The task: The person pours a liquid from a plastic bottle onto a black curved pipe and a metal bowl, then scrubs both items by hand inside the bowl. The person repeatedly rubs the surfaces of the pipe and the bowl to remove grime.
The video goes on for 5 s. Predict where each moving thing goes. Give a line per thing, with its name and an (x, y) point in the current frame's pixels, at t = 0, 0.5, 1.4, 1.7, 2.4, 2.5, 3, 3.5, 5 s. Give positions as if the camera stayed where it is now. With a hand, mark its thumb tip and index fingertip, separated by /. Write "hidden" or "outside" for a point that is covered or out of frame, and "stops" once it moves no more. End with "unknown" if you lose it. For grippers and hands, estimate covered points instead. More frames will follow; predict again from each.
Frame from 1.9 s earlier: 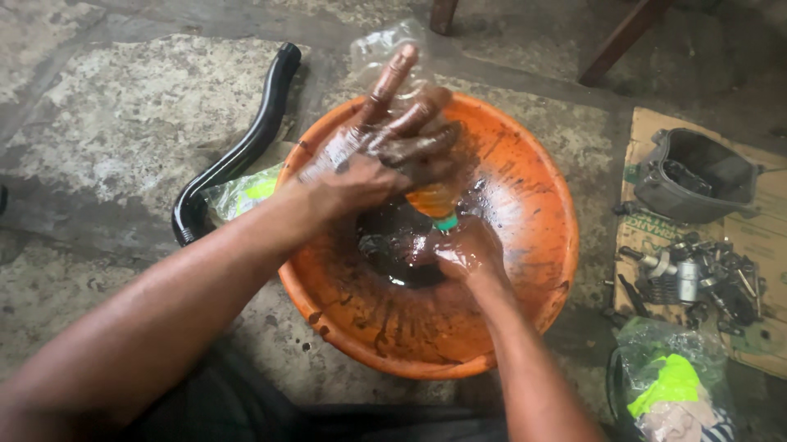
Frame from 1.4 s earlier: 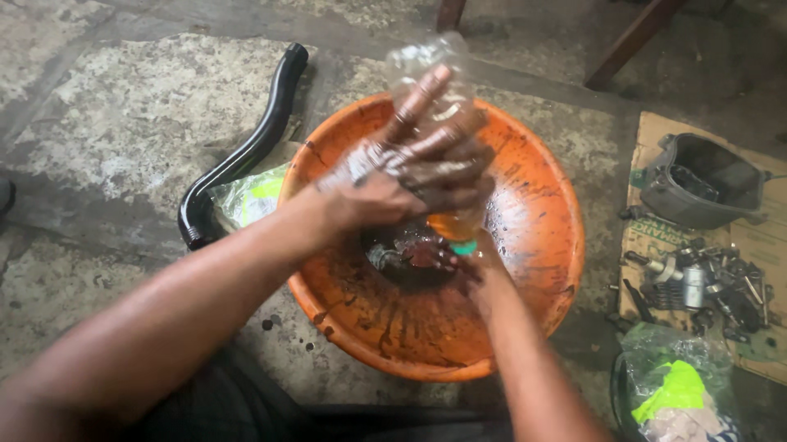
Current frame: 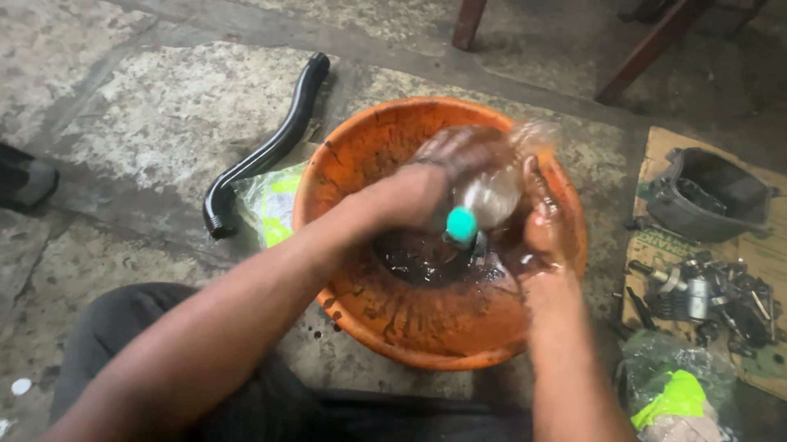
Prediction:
clear plastic bottle with teal cap: (494, 190) (598, 151) (581, 148) (578, 147) (640, 244) (644, 257) (637, 245) stops
left hand: (464, 207)/(484, 143) (453, 237)/(470, 214) (453, 206)/(463, 204) (456, 194)/(468, 202) (543, 240)/(525, 218) (491, 258)/(477, 236) (427, 227)/(419, 210) (430, 217)/(423, 197) (405, 180)/(423, 127)
right hand: (537, 166)/(508, 159) (552, 165)/(597, 142) (536, 160)/(567, 150) (533, 161)/(561, 147) (657, 237)/(621, 240) (649, 252)/(618, 251) (583, 270)/(598, 266) (563, 263)/(586, 258) (616, 280)/(625, 255)

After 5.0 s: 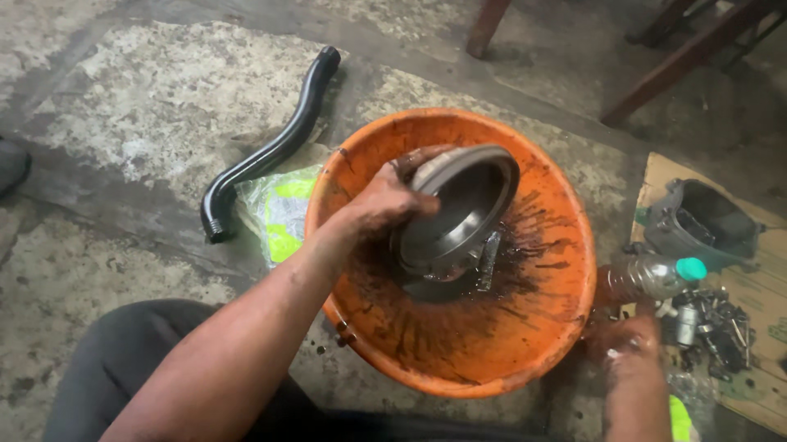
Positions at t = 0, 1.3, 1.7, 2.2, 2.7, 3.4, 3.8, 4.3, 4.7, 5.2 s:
clear plastic bottle with teal cap: (648, 277) (678, 223) (672, 227) (652, 237) (641, 240) (631, 235) (626, 227) (638, 223) (666, 250) (640, 280)
round dark metal drum: (457, 211) (429, 247) (436, 250) (431, 252) (419, 244) (414, 240) (417, 242) (447, 217) (444, 213) (421, 230)
left hand: (436, 207)/(456, 151) (381, 215)/(373, 214) (412, 257)/(418, 233) (416, 339)/(411, 306) (428, 318)/(439, 277) (418, 317)/(441, 285) (467, 301)/(483, 252) (464, 294)/(497, 249) (450, 283)/(483, 248) (443, 300)/(444, 267)
right hand: (620, 308)/(627, 282) (670, 230)/(675, 209) (681, 234)/(675, 213) (654, 233)/(648, 218) (628, 233)/(634, 203) (605, 235)/(627, 210) (593, 227)/(640, 191) (603, 225)/(652, 192) (715, 232)/(673, 220) (662, 268)/(638, 270)

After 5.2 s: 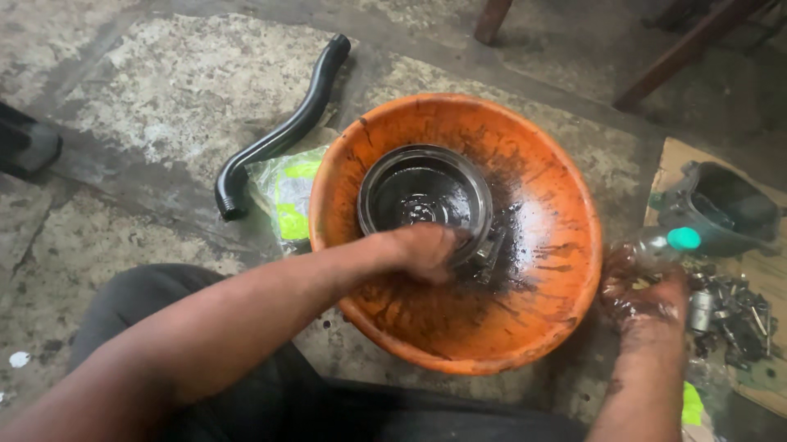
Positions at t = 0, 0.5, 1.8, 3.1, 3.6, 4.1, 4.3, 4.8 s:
round dark metal drum: (424, 205) (428, 205) (418, 174) (460, 229) stops
small grey scouring piece: hidden hidden (404, 254) hidden hidden hidden (432, 244) hidden
left hand: (445, 273)/(448, 242) (395, 195)/(376, 161) (427, 164)/(421, 121) (461, 217)/(477, 177) (460, 211)/(473, 174) stops
right hand: (671, 245)/(646, 248) (638, 225)/(625, 222) (410, 270)/(409, 257) (452, 254)/(457, 254) (449, 257)/(447, 257) (466, 245)/(475, 250) (439, 254)/(442, 257) (467, 249)/(473, 252)

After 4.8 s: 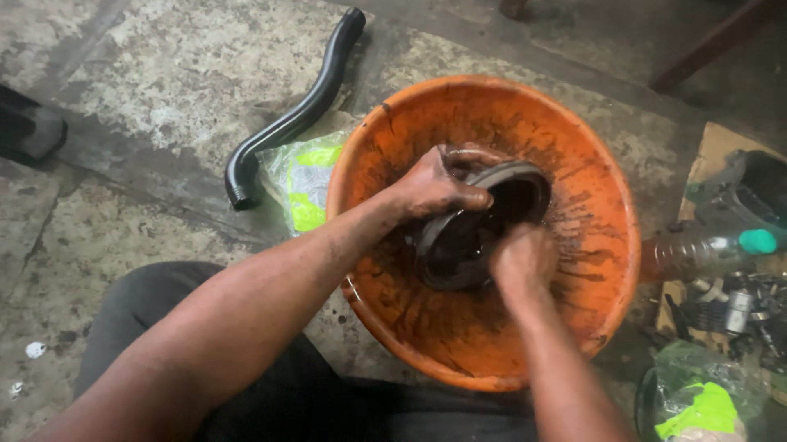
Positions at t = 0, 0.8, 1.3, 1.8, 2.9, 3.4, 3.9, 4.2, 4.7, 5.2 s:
round dark metal drum: (483, 223) (483, 219) (487, 226) (488, 227) (485, 223) (482, 224) (481, 217) (478, 206) (464, 223) (446, 194)
small grey scouring piece: hidden hidden hidden hidden hidden (447, 246) (464, 241) (476, 238) (499, 231) hidden
left hand: (483, 206)/(500, 167) (482, 201)/(499, 164) (478, 207)/(495, 171) (482, 209)/(502, 173) (485, 202)/(501, 166) (484, 204)/(501, 168) (486, 196)/(499, 160) (497, 183)/(504, 153) (469, 192)/(492, 152) (445, 157)/(467, 130)
right hand: (487, 245)/(492, 247) (468, 257)/(475, 258) (457, 258)/(468, 255) (481, 236)/(498, 248) (468, 247)/(475, 254) (457, 260)/(464, 259) (437, 272)/(436, 239) (416, 243)/(442, 220) (499, 238)/(495, 217) (448, 289)/(458, 287)

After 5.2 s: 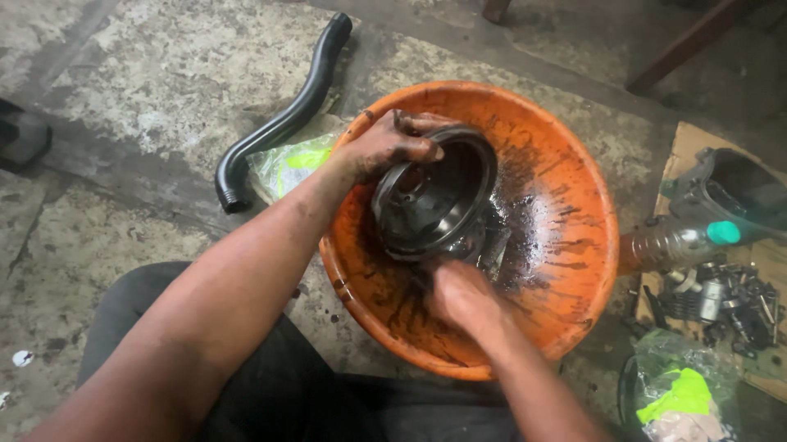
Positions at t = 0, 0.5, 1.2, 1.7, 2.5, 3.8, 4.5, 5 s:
round dark metal drum: (435, 193) (444, 199) (448, 226) (443, 223) (449, 222) (456, 222) (451, 215) (446, 202)
small grey scouring piece: hidden hidden hidden hidden (423, 248) hidden (473, 294) (448, 271)
left hand: (434, 158)/(454, 131) (451, 181)/(476, 149) (456, 186)/(469, 169) (447, 176)/(463, 161) (457, 183)/(471, 164) (465, 184)/(479, 161) (456, 178)/(471, 153) (454, 165)/(468, 141)
right hand: (440, 286)/(449, 284) (427, 233)/(431, 226) (451, 234)/(460, 237) (428, 256)/(440, 256) (437, 261)/(447, 258) (467, 255)/(474, 254) (495, 298)/(479, 279) (493, 273)/(515, 265)

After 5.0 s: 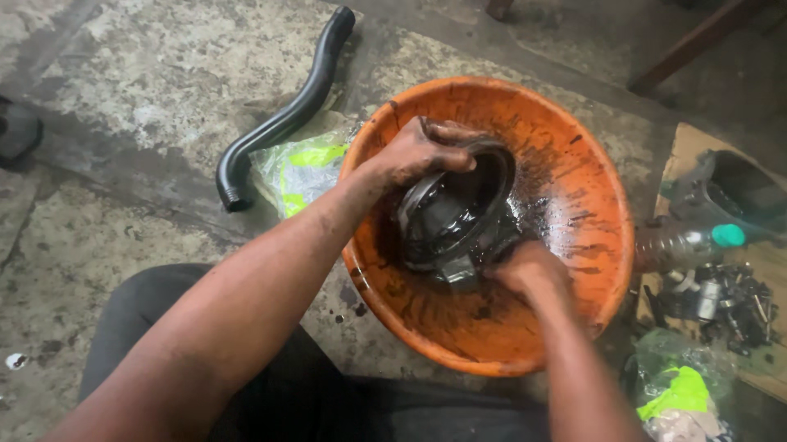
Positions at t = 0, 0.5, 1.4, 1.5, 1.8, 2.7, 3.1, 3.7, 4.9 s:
small dark brush: (502, 249) (544, 233) (494, 199) (495, 196) (473, 233) (472, 239) (473, 237) (453, 254) hidden
left hand: (466, 167)/(479, 142) (463, 161)/(477, 139) (473, 175)/(486, 147) (472, 176)/(487, 149) (470, 178)/(486, 150) (476, 184)/(494, 153) (472, 186)/(492, 156) (472, 186)/(492, 156) (479, 186)/(496, 155)
right hand: (499, 274)/(520, 266) (538, 246)/(549, 235) (495, 215)/(494, 219) (492, 219)/(493, 222) (475, 238)/(476, 231) (467, 240)/(475, 238) (472, 238)/(481, 234) (446, 246)/(457, 248) (433, 250)/(427, 246)

